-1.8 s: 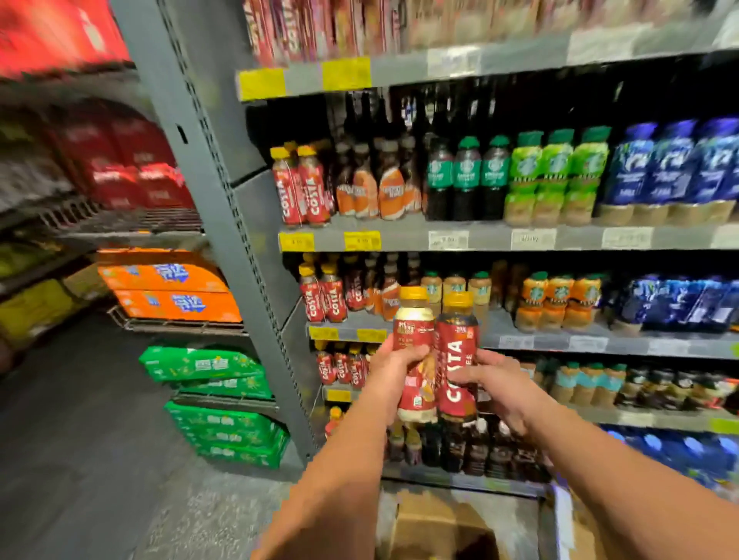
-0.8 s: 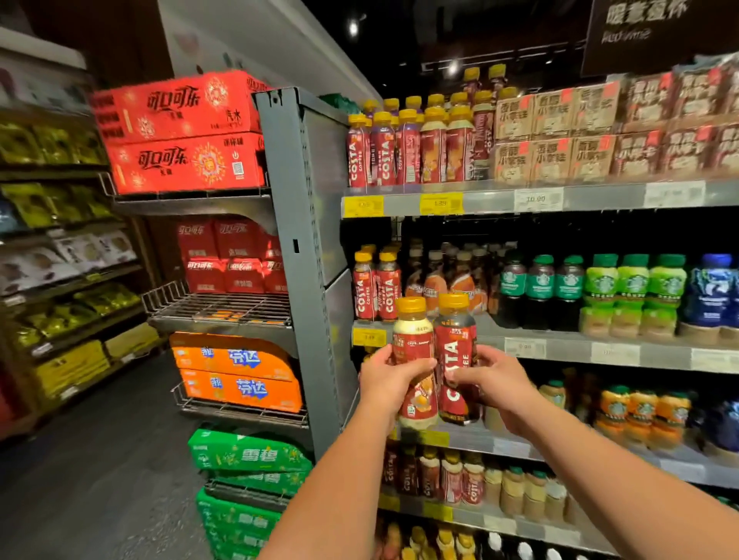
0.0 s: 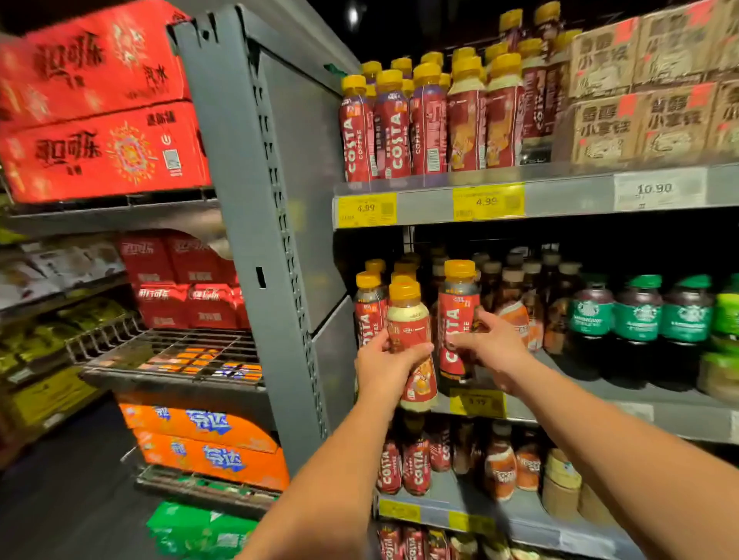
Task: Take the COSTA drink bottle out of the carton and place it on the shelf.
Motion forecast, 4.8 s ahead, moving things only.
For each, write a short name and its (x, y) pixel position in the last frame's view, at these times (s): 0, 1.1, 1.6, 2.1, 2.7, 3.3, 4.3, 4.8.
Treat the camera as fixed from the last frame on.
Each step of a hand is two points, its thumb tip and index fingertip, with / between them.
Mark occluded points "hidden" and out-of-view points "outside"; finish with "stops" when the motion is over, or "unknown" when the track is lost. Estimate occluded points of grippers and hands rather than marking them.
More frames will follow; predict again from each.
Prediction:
cream COSTA bottle with yellow cap: (411, 344) (459, 428) (469, 488) (492, 328) (531, 65) (506, 108) (513, 110) (513, 110)
dark COSTA coffee bottle with red label and yellow cap: (458, 323) (438, 322) stops
left hand: (431, 347)/(412, 329) (481, 432)/(464, 412) (440, 453)/(466, 474) (442, 288)/(473, 308) (463, 30)/(505, 62) (462, 64)/(494, 105) (541, 238)/(520, 244) outside
right hand: (443, 340)/(452, 315) (448, 472)/(453, 433) (453, 525)/(458, 490) (479, 353)/(483, 331) (510, 99)/(515, 87) (496, 132)/(496, 122) (603, 238)/(615, 238) outside

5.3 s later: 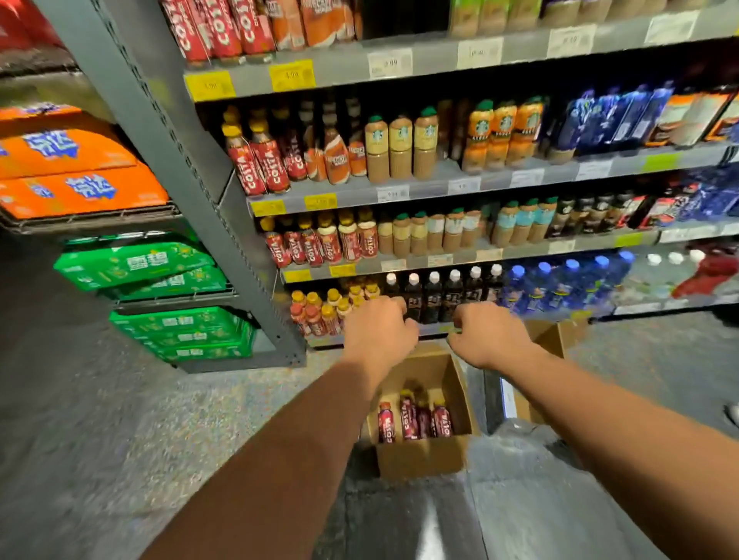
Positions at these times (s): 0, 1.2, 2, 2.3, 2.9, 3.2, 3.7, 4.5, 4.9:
red-purple COSTA bottle with red cap: (386, 423) (386, 423) (392, 426) (401, 416) (387, 300) (366, 177) outside outside outside
red-purple COSTA bottle with yellow cap: (409, 417) (409, 417) (405, 413) (416, 405) (417, 300) (410, 175) outside outside outside
left hand: (408, 311)/(400, 323) (390, 415)/(386, 413) (389, 422)/(379, 422) (411, 418)/(403, 412) (410, 305)/(392, 288) (398, 168)/(370, 154) outside outside outside
right hand: (453, 329)/(458, 322) (408, 410)/(412, 409) (401, 423)/(406, 421) (417, 419)/(414, 409) (409, 326)/(411, 310) (391, 215)/(405, 183) outside outside outside

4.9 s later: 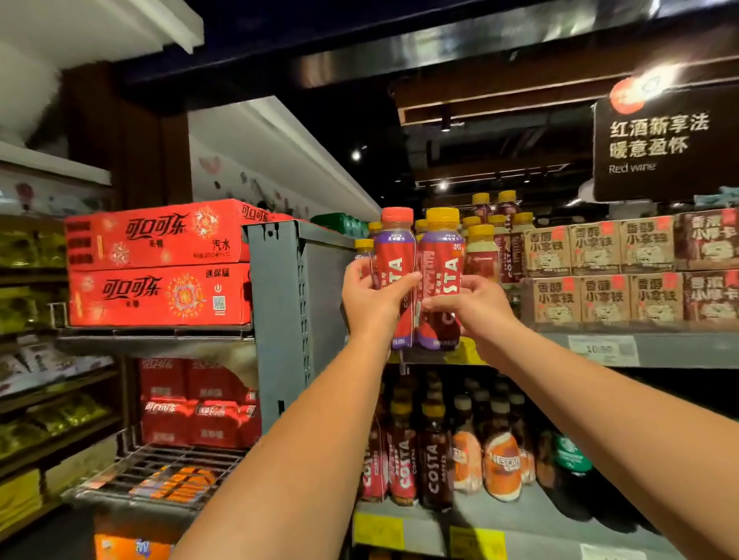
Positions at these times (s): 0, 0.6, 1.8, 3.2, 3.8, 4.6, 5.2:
red-purple COSTA bottle with red cap: (396, 277) (368, 268) (361, 282) stops
red-purple COSTA bottle with yellow cap: (441, 279) (402, 268) (391, 279) stops
left hand: (420, 277)/(381, 262) (385, 261)/(367, 260) (372, 304)/(351, 292) (396, 335)/(391, 329) (571, 542)/(551, 532) unknown
right hand: (417, 305)/(431, 287) (388, 284)/(408, 268) (380, 312)/(401, 299) (434, 349)/(434, 340) (649, 555)/outside unknown

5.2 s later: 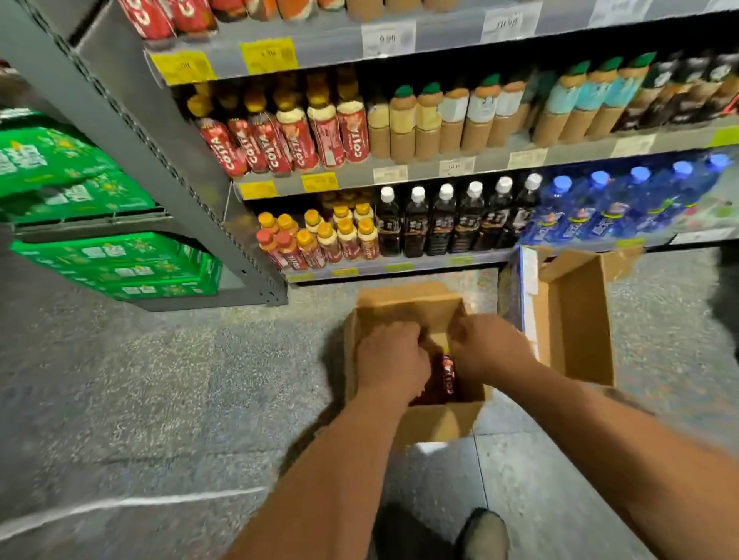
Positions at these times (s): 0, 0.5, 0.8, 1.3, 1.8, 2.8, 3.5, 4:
left hand: (421, 335)/(423, 338) (418, 364)/(410, 348) (411, 377)/(407, 376) (414, 376)/(415, 378) (425, 373)/(411, 357) unknown
right hand: (448, 334)/(456, 345) (442, 366)/(448, 364) (436, 378)/(440, 373) (429, 371)/(441, 366) (429, 371)/(444, 358) unknown

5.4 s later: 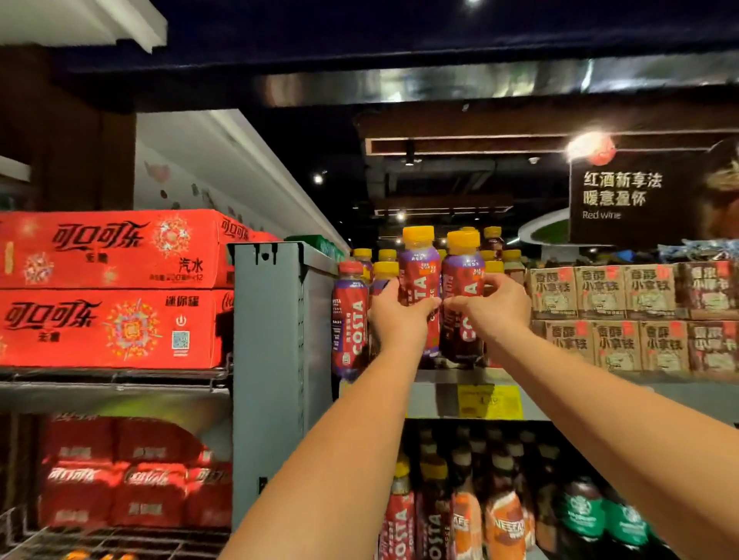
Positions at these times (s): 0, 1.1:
red-purple COSTA bottle with yellow cap: (420, 292) (420, 316)
red-purple COSTA bottle with yellow cap: (463, 296) (458, 316)
left hand: (437, 296)/(419, 284) (434, 328)/(407, 324)
right hand: (445, 293)/(470, 279) (447, 331)/(465, 328)

